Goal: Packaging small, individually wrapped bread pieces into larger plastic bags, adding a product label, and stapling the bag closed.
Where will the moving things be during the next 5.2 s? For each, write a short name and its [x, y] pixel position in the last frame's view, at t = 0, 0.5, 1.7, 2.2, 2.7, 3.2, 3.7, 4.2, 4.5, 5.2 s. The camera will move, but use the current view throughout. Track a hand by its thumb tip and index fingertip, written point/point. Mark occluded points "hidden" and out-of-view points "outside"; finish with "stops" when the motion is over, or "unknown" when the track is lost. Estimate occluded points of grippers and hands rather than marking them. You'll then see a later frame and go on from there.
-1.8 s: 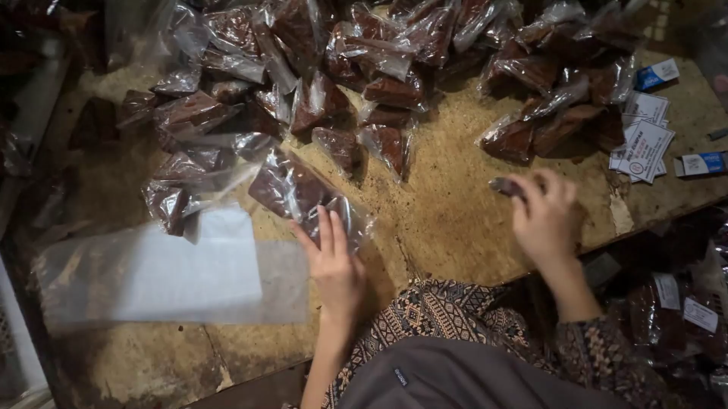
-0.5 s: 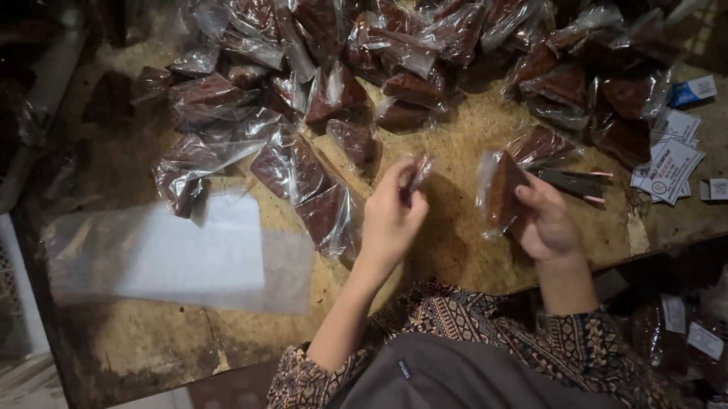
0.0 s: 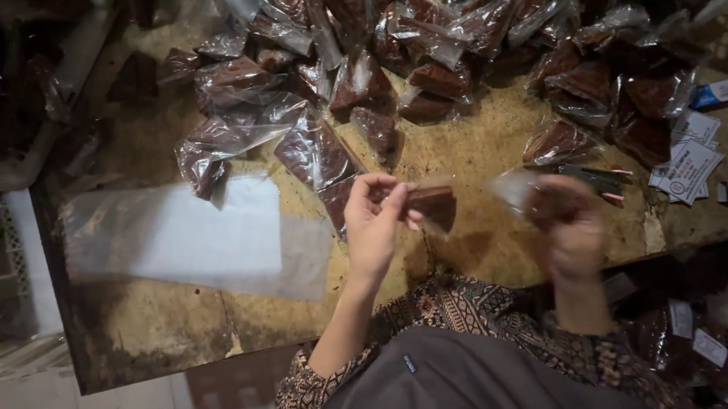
large clear plastic bag of bread: [324, 170] [324, 170] [334, 182] [339, 189] [340, 188] [316, 164] [329, 168] [324, 173] [318, 181] [326, 189]
wrapped brown bread wedge: [430, 207] [434, 225] [381, 202] hidden hidden hidden hidden hidden hidden hidden
wrapped brown bread wedge: [537, 201] [461, 241] [398, 206] hidden hidden hidden hidden hidden hidden hidden
wrapped brown bread wedge: [427, 108] [427, 108] [427, 108] [427, 108] [427, 108] [427, 108] [427, 108] [427, 108] [409, 123] [445, 175]
wrapped brown bread wedge: [439, 80] [439, 80] [439, 80] [439, 80] [439, 80] [439, 80] [433, 64] [422, 40] [422, 66] [422, 66]
left hand: [398, 187]/[392, 182] [410, 199]/[401, 193] [397, 221]/[387, 192] [444, 248]/[435, 217] [425, 224]/[422, 195] [372, 172]/[345, 130] [367, 171]/[348, 133] [366, 179]/[351, 141] [423, 235]/[397, 175] [378, 251]/[386, 238]
right hand: [532, 217]/[552, 183] [450, 255]/[450, 224] [386, 196]/[405, 184] [387, 218]/[392, 218] [407, 244]/[408, 244] [367, 207]/[377, 206] [426, 108]/[406, 109] [442, 117]/[435, 83] [418, 139]/[402, 109] [446, 200]/[444, 168]

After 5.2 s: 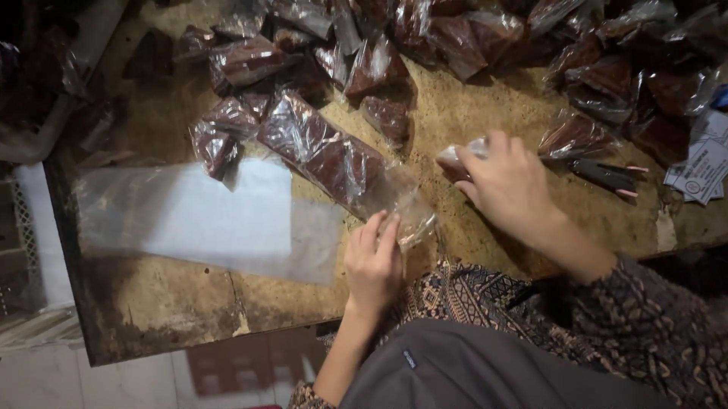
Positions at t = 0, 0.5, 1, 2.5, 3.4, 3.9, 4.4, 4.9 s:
large clear plastic bag of bread: [341, 168] [344, 165] [345, 166] [352, 167] [379, 165] [372, 162] [354, 173] [355, 174]
wrapped brown bread wedge: [461, 160] [509, 127] [549, 142] stops
wrapped brown bread wedge: [457, 48] [457, 48] [466, 19] [539, 216] [480, 252] [468, 219] [451, 215] [435, 211]
left hand: [390, 233]/[399, 220] [399, 243]/[409, 234] [409, 245]/[410, 239] [411, 238]/[419, 230] [416, 222]/[409, 210] [444, 232]/[435, 226] [414, 246]/[415, 226] [417, 244]/[422, 230]
right hand: [460, 185]/[461, 153] [507, 140]/[521, 118] [485, 12]/[461, 56] [488, 230]/[470, 192] [461, 260]/[419, 231] [433, 232]/[415, 190] [448, 239]/[445, 203] [425, 247]/[423, 221]

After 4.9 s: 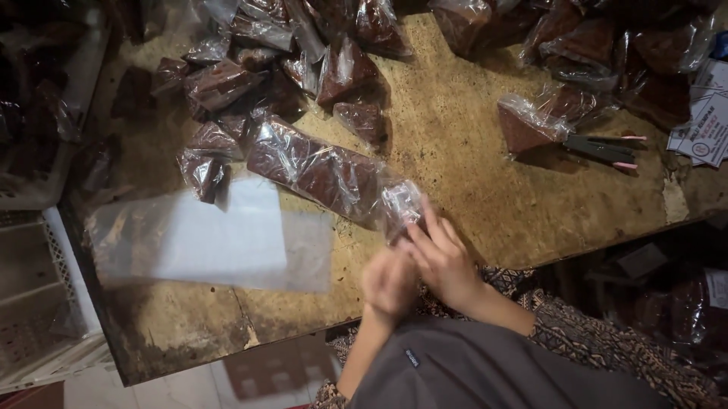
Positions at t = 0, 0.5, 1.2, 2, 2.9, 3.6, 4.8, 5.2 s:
large clear plastic bag of bread: [332, 182] [340, 176] [358, 178] [384, 174] [374, 175] [377, 181] [357, 176] [354, 174]
white printed product label: [711, 127] [711, 127] [711, 127] [711, 127] hidden [453, 201] [419, 205] [417, 205]
left hand: [403, 243]/[403, 229] [417, 239]/[420, 221] [467, 244]/[474, 230] [427, 152]/[406, 129] [426, 153]/[394, 117] [347, 165]/[332, 134] [370, 186]/[329, 134] [369, 185]/[327, 136]
right hand: [411, 245]/[405, 220] [423, 230]/[424, 198] [408, 243]/[412, 203] [447, 232]/[426, 180] unknown

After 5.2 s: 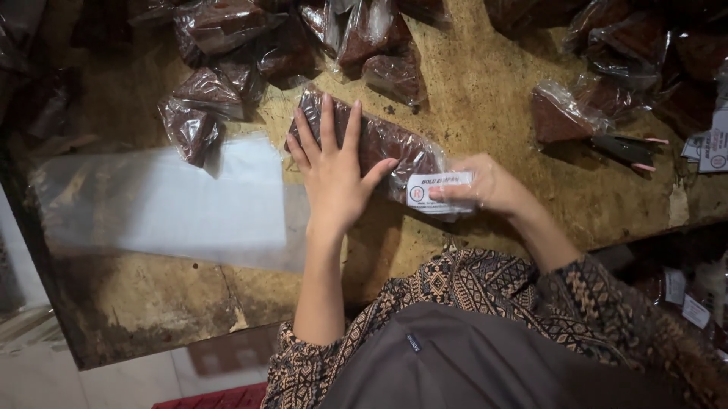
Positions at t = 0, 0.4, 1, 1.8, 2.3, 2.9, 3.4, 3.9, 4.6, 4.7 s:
large clear plastic bag of bread: [381, 151] [388, 154] [386, 149] [386, 153] [379, 157] [415, 176] [487, 302] [527, 201] [507, 229] [521, 228]
white printed product label: [440, 191] [444, 193] [440, 184] [430, 191] [392, 166] [441, 201] hidden hidden hidden hidden
left hand: [397, 164]/[356, 103] [398, 164]/[357, 104] [400, 159]/[356, 103] [412, 167]/[355, 104] [399, 157]/[358, 104] [396, 200]/[322, 135] [486, 290]/[486, 261] [509, 250]/[506, 247] [479, 251]/[463, 245] [479, 244]/[458, 247]
right hand: [432, 203]/[437, 200] [431, 205]/[437, 201] [425, 186]/[434, 189] [432, 195]/[436, 187] [420, 176]/[430, 187] [481, 241]/[464, 233] [497, 359]/[516, 336] [695, 173]/[676, 232] [622, 240]/[645, 218] [652, 194]/[723, 140]

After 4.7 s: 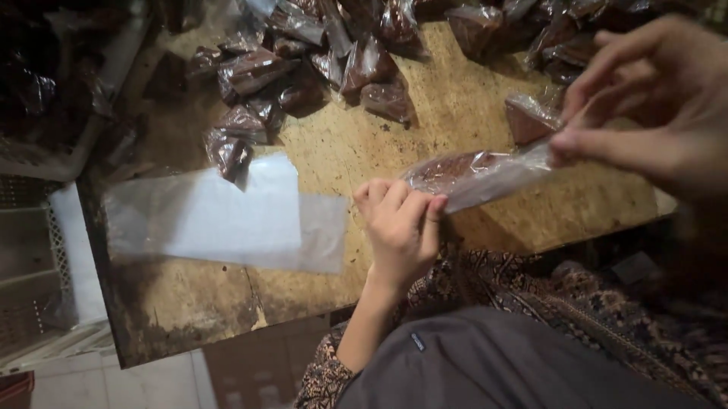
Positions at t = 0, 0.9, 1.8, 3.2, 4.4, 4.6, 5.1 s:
large clear plastic bag of bread: [472, 182] [473, 224] [465, 228] [466, 207] [454, 215] [450, 210] [477, 190]
stapler with pink tips: [598, 146] [598, 146] [598, 146] [642, 201] [563, 168] [555, 162] [514, 211]
left hand: [442, 199]/[433, 211] [470, 162]/[487, 160] [446, 266]/[435, 254] [481, 200]/[464, 218] [500, 254]/[477, 226] [476, 219]/[470, 212] [520, 226]/[514, 180]
right hand: [561, 141]/[589, 90] [477, 202]/[479, 222] [445, 274]/[443, 256] [698, 192]/[641, 172] [619, 148]/[556, 127] [531, 203]/[563, 90] [540, 238]/[530, 214]

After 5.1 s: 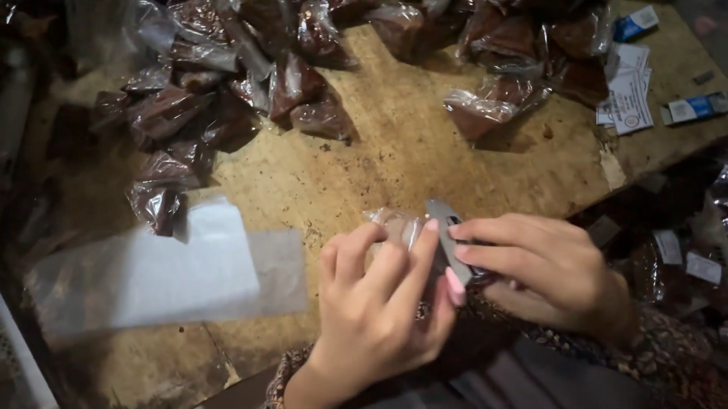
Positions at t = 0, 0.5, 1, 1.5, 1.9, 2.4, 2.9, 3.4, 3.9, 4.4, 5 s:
large clear plastic bag of bread: [400, 244] [431, 246] [427, 249] [421, 256] [423, 264] [425, 249] [432, 246] [436, 245] [429, 249] [422, 250] [417, 252]
stapler with pink tips: [450, 248] [455, 213] [435, 212] [419, 194] [416, 200] [407, 181] [408, 187] [424, 190] [424, 193] [415, 192] [408, 198]
small strip of staples: [703, 77] [703, 77] [703, 77] [703, 77] [703, 77] [703, 77] [703, 77] [693, 66] [684, 55] [449, 139] [432, 146]
left hand: [451, 279]/[436, 229] [461, 260]/[443, 239] [464, 261]/[446, 232] [421, 256]/[430, 228] [423, 257]/[432, 229] [409, 235]/[421, 211] [407, 233]/[410, 216] [423, 235]/[408, 214] [425, 239]/[409, 215] [405, 242]/[407, 217] [410, 244]/[407, 218]
right hand: [478, 279]/[465, 253] [492, 148]/[511, 134] [441, 162]/[438, 158] [432, 156]/[420, 133] [426, 131]/[416, 134] [423, 157]/[430, 174] [440, 160]/[429, 147] [659, 73]/[663, 67] [663, 61]/[662, 44] [438, 149]/[444, 140] [430, 155]/[433, 150]

